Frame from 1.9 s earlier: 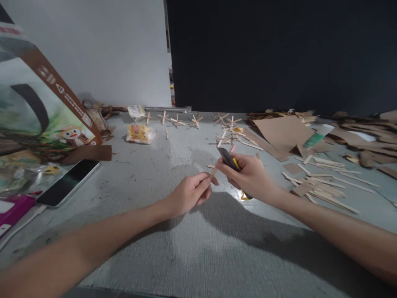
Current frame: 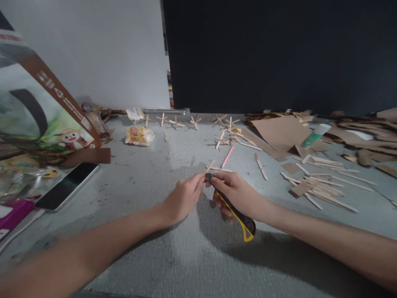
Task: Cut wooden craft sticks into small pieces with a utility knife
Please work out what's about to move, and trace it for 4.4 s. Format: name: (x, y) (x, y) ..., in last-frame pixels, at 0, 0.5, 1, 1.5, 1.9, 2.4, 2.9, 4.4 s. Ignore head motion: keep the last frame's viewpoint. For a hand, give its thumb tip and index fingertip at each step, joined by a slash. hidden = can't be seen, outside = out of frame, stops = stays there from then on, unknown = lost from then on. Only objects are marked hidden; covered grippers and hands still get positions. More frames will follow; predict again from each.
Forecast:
yellow and black utility knife: (232, 209) (226, 210) (222, 209) (221, 210) (222, 209) (221, 210) (223, 200) (225, 189)
left hand: (203, 180)/(205, 189) (204, 177)/(204, 188) (205, 174)/(203, 188) (207, 174)/(203, 188) (208, 173)/(202, 187) (210, 172)/(204, 187) (208, 171)/(208, 181) (209, 174)/(206, 186)
right hand: (204, 179)/(208, 188) (204, 177)/(207, 186) (204, 179)/(210, 188) (203, 180)/(208, 188) (203, 180)/(207, 188) (203, 179)/(206, 187) (211, 172)/(212, 180) (202, 178)/(210, 176)

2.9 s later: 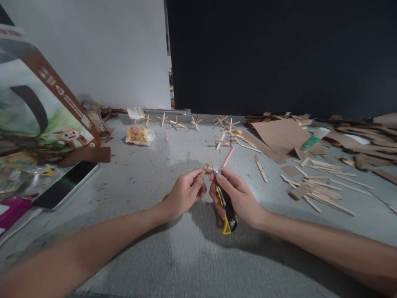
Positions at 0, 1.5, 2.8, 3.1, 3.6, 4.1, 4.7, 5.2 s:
yellow and black utility knife: (225, 202) (226, 191) (229, 186) (228, 188) (228, 186) (230, 183) (233, 205) (235, 207)
short wooden craft stick: (207, 168) (212, 173) (207, 170) (207, 170) (205, 167) (213, 177) (208, 168) (210, 169)
left hand: (210, 172)/(209, 182) (211, 175)/(206, 187) (212, 181)/(206, 182) (212, 181)/(206, 183) (209, 175)/(204, 179) (213, 181)/(211, 192) (205, 180)/(208, 186) (204, 182)/(209, 187)
right hand: (213, 173)/(213, 182) (203, 179)/(211, 177) (207, 175)/(212, 179) (206, 175)/(211, 181) (208, 171)/(213, 177) (211, 166)/(222, 178) (209, 178)/(214, 189) (210, 178)/(214, 190)

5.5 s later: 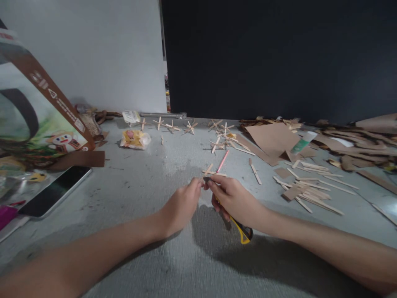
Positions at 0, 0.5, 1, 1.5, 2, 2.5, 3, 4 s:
yellow and black utility knife: (230, 212) (231, 212) (229, 213) (229, 214) (228, 213) (231, 211) (227, 210) (230, 192)
short wooden craft stick: (207, 174) (206, 174) (205, 173) (205, 174) (204, 172) (204, 172) (200, 168) (205, 177)
left hand: (198, 188)/(202, 191) (197, 188)/(201, 192) (197, 187)/(201, 192) (198, 187)/(202, 191) (198, 187)/(202, 190) (197, 187)/(202, 191) (198, 179)/(199, 187) (205, 182)/(203, 196)
right hand: (206, 183)/(208, 193) (203, 183)/(205, 192) (201, 182)/(203, 191) (201, 182)/(203, 189) (202, 181)/(203, 187) (203, 181)/(203, 186) (204, 178)/(203, 184) (208, 169)/(212, 177)

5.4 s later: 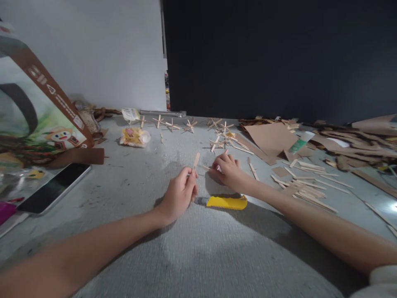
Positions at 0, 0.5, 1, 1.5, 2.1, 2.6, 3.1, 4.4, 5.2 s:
yellow and black utility knife: (222, 202) (222, 202) (222, 202) (222, 202) (222, 202) (222, 202) (222, 202) (219, 202) (231, 194)
short wooden craft stick: (195, 164) (196, 168) (198, 169) (200, 171) (200, 172) (202, 172) (191, 168) (192, 169) (203, 170)
thin wooden craft stick: (212, 169) (204, 176) (205, 178) (207, 179) (207, 179) (207, 181) (203, 185) (215, 176) (215, 176)
left hand: (197, 172)/(196, 181) (195, 176)/(200, 173) (197, 178)/(201, 174) (198, 182)/(203, 175) (198, 183)/(203, 176) (198, 183)/(203, 176) (194, 174)/(198, 172) (202, 169)/(200, 176) (207, 178)/(202, 194)
right hand: (211, 169)/(212, 171) (201, 177)/(204, 187) (201, 182)/(206, 192) (204, 181)/(208, 194) (204, 181)/(210, 195) (203, 181)/(208, 194) (200, 184)/(205, 201) (207, 200)/(208, 192) (223, 193)/(215, 176)

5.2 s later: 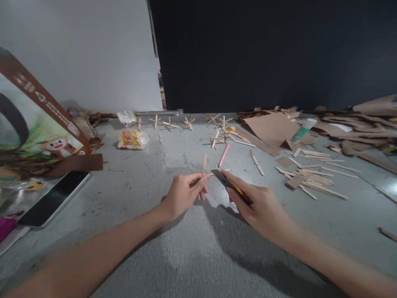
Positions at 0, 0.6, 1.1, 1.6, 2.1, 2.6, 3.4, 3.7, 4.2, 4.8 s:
yellow and black utility knife: (236, 190) (233, 195) (234, 199) (233, 208) (230, 210) (236, 200) (241, 185) (238, 188) (231, 192) (235, 197)
short wooden craft stick: (205, 167) (208, 170) (211, 173) (211, 171) (210, 168) (207, 165) (221, 181) (222, 182) (199, 163) (196, 165)
left hand: (210, 175)/(207, 192) (210, 180)/(207, 196) (208, 182)/(206, 197) (207, 181)/(205, 195) (208, 179)/(205, 196) (209, 174)/(209, 189) (223, 192)/(216, 204) (221, 194)/(214, 205) (207, 171)/(204, 178) (202, 171)/(201, 167)
right hand: (228, 190)/(218, 172) (225, 193)/(214, 176) (223, 196)/(212, 180) (218, 193)/(208, 183) (216, 192)/(206, 188) (228, 187)/(221, 171) (220, 177)/(226, 186) (214, 185)/(222, 191) (225, 176)/(229, 186) (218, 167)/(219, 172)

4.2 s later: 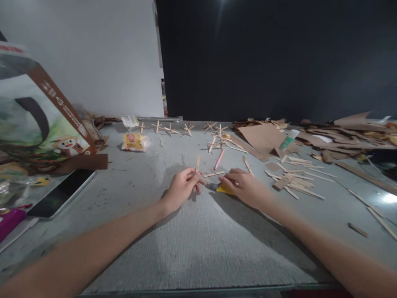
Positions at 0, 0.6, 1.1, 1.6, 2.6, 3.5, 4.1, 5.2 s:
short wooden craft stick: (198, 164) (195, 166) (199, 167) (199, 167) (201, 171) (202, 174) (204, 174) (206, 173)
thin wooden craft stick: (214, 174) (215, 171) (206, 176) (205, 176) (204, 178) (205, 180) stops
left hand: (205, 171)/(202, 178) (200, 171)/(199, 168) (203, 175)/(203, 172) (200, 176)/(202, 170) (200, 180)/(206, 172) (199, 181)/(208, 173) (201, 182)/(210, 176) (202, 184)/(213, 174)
right hand: (220, 177)/(223, 186) (214, 169)/(215, 174) (204, 176)/(205, 183) (204, 178)/(203, 183) (204, 178)/(201, 186) (204, 179)/(203, 188) (204, 184)/(202, 190) (207, 188)/(203, 190)

